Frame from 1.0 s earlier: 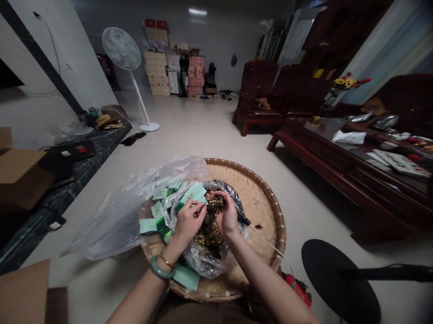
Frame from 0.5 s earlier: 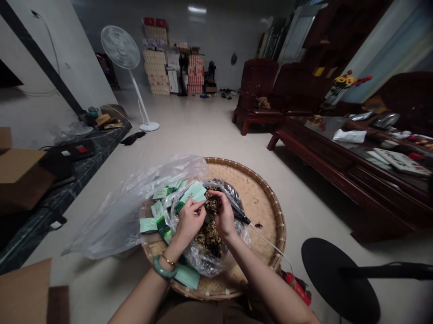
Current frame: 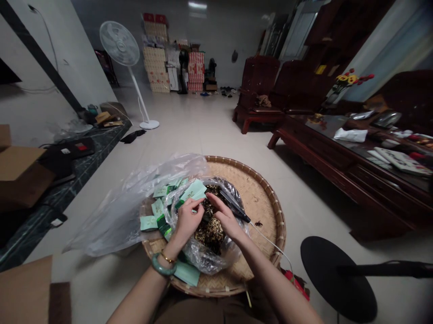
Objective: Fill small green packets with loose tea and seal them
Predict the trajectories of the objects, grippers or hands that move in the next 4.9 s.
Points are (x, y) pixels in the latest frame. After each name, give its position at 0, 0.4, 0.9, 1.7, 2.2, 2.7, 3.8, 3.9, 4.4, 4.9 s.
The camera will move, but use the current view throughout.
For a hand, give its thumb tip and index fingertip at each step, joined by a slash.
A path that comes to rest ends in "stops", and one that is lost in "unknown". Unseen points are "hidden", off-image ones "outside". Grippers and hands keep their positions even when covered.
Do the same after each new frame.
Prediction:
small green tea packet: (202, 206) (203, 205) (202, 206) (203, 207) (204, 206) (204, 208) (204, 210) (204, 211) (205, 214) (208, 214)
left hand: (200, 205)/(205, 198) (199, 205)/(205, 198) (197, 205)/(202, 198) (198, 206)/(204, 200) (198, 206)/(203, 199) (199, 207)/(203, 199) (199, 209)/(202, 200) (199, 209)/(203, 201) (202, 216)/(206, 213) (205, 208)/(203, 209)
right hand: (214, 214)/(206, 195) (215, 207)/(208, 202) (220, 223)/(215, 225) (221, 216)/(218, 214) (212, 205)/(208, 200) (208, 214)/(205, 207) (210, 212)/(207, 205) (211, 213)/(207, 209) (214, 213)/(210, 212) (205, 219)/(207, 212)

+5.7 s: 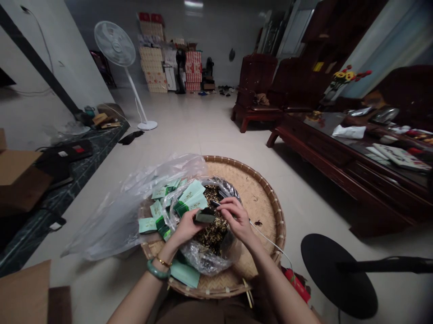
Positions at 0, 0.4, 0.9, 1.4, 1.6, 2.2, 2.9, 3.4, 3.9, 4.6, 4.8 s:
small green tea packet: (205, 217) (202, 216) (205, 218) (203, 219) (204, 218) (201, 216) (204, 209) (204, 213) (209, 207) (209, 215) (209, 217)
left hand: (208, 224)/(209, 217) (201, 219)/(211, 211) (200, 220)/(211, 210) (210, 223)/(213, 212) (210, 222)/(212, 213) (201, 216)/(208, 207) (205, 214)/(205, 207) (211, 222)/(210, 213) (209, 227)/(207, 223) (211, 215)/(212, 206) (211, 216)/(212, 212)
right hand: (220, 211)/(216, 210) (212, 222)/(207, 222) (211, 223)/(210, 219) (211, 217)/(208, 218) (216, 214)/(213, 216) (206, 220)/(206, 219) (222, 208)/(219, 210) (209, 210)/(207, 208) (221, 193)/(222, 197) (211, 205)/(209, 206) (208, 205)/(206, 205)

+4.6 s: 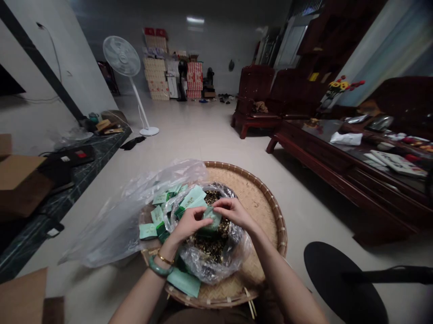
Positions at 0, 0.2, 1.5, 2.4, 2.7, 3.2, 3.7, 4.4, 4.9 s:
small green tea packet: (210, 220) (210, 222) (207, 233) (205, 221) (207, 222) (210, 230) (208, 228) stops
black corded handheld heat sealer: (223, 201) (223, 201) (223, 201) (230, 209) (231, 211) (227, 214) (234, 214) (228, 216) (235, 210)
left hand: (213, 220)/(213, 211) (213, 221)/(213, 217) (211, 215)/(204, 222) (214, 220)/(213, 213) (218, 226)/(217, 218) (215, 221)/(219, 222) (208, 211)/(219, 219) (210, 212)/(219, 216) (207, 211)/(216, 214)
right hand: (213, 210)/(211, 211) (209, 210)/(208, 210) (211, 212)/(211, 215) (230, 216)/(231, 204) (231, 217)/(227, 208) (227, 218)/(222, 217) (230, 215)/(226, 217) (225, 219)/(222, 218) (231, 215)/(229, 209)

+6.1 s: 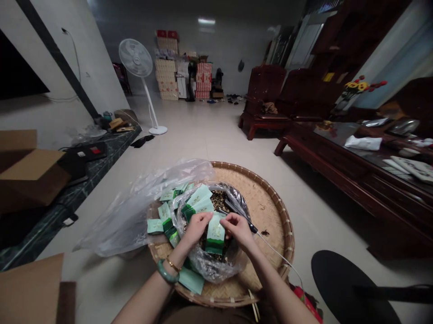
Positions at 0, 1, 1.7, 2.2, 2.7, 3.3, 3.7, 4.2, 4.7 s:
small green tea packet: (204, 207) (204, 211) (210, 220) (218, 215) (218, 217) (218, 220) (213, 217) (204, 210) (204, 211)
left hand: (214, 214)/(212, 224) (198, 212)/(201, 209) (207, 215)/(207, 215) (212, 217)/(213, 220) (211, 216)/(213, 219) (216, 228)/(222, 211) (210, 223)/(216, 210) (206, 214)/(204, 204) (207, 216)/(204, 200)
right hand: (219, 220)/(224, 224) (222, 222)/(222, 224) (225, 215)/(220, 202) (219, 217)/(223, 223) (221, 220)/(219, 225) (223, 215)/(214, 220) (218, 206)/(209, 220) (215, 239)/(211, 222) (212, 244)/(206, 225)

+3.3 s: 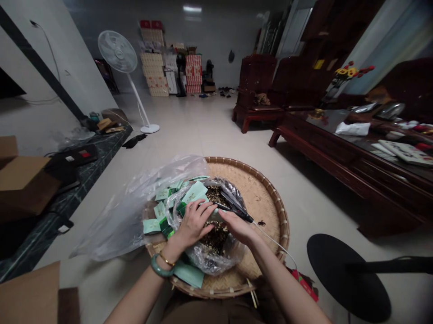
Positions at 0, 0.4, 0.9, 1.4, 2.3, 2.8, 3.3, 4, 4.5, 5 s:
small green tea packet: (213, 215) (208, 213) (199, 207) (199, 207) (199, 211) (206, 213) (209, 214) (209, 213) (206, 215) (204, 212)
left hand: (212, 224)/(217, 206) (206, 219)/(211, 206) (202, 210)/(199, 200) (203, 212)/(199, 197) (202, 215)/(195, 195) (207, 218)/(201, 197) (211, 217)/(204, 193) (214, 218)/(202, 193) (207, 220)/(201, 194) (211, 217)/(197, 191)
right hand: (217, 210)/(210, 216) (211, 202)/(204, 216) (212, 234)/(208, 218) (210, 239)/(203, 221) (221, 210)/(214, 208) (232, 194)/(225, 192) (232, 189)/(221, 189) (226, 195)/(208, 193) (212, 222)/(208, 221) (219, 211)/(214, 212)

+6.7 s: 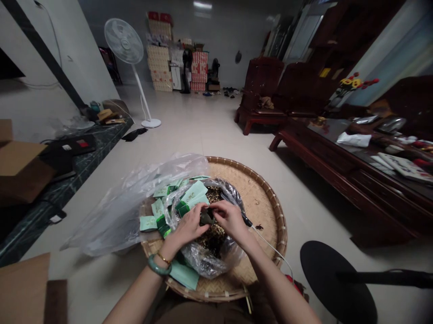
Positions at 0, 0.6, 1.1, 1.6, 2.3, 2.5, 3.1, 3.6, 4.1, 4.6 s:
left hand: (206, 224)/(208, 207) (208, 222)/(211, 214) (208, 220)/(210, 217) (209, 224)/(205, 224) (210, 220)/(213, 216) (208, 219)/(213, 218) (214, 223)/(213, 216) (211, 218)/(210, 211) (210, 220)/(206, 219) (210, 224)/(208, 221)
right hand: (216, 213)/(207, 208) (215, 216)/(207, 213) (215, 217)/(214, 220) (219, 203)/(217, 205) (218, 215)/(211, 214) (214, 220)/(210, 218) (212, 212)/(211, 214) (227, 203)/(225, 204) (208, 219)/(205, 216) (211, 222)/(212, 220)

